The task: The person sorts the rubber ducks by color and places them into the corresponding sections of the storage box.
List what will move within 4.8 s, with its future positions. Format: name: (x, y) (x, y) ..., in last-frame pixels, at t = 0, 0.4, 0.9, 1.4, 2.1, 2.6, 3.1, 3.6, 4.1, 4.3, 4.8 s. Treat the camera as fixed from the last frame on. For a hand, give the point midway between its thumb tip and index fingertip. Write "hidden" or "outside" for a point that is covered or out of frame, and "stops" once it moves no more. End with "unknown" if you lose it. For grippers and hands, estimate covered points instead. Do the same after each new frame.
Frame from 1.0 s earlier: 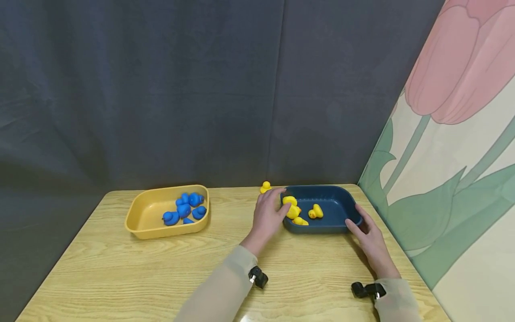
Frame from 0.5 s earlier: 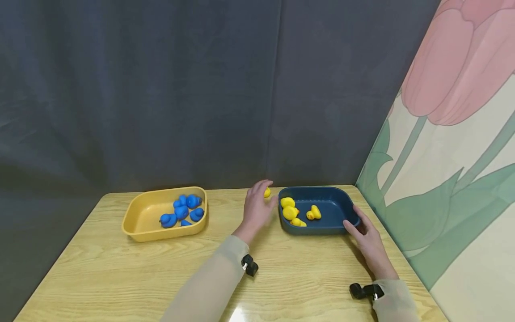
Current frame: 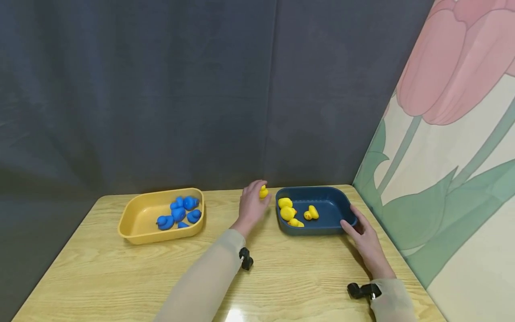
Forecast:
yellow rubber duck: (263, 192) (263, 192) (263, 192) (264, 193) (259, 198) (259, 200) (263, 203) (265, 201) (266, 200) (271, 201) (288, 206)
left hand: (275, 188) (273, 187) (275, 187) (274, 189) (268, 194) (265, 199) (268, 202) (269, 200) (270, 197) (275, 198) (293, 201)

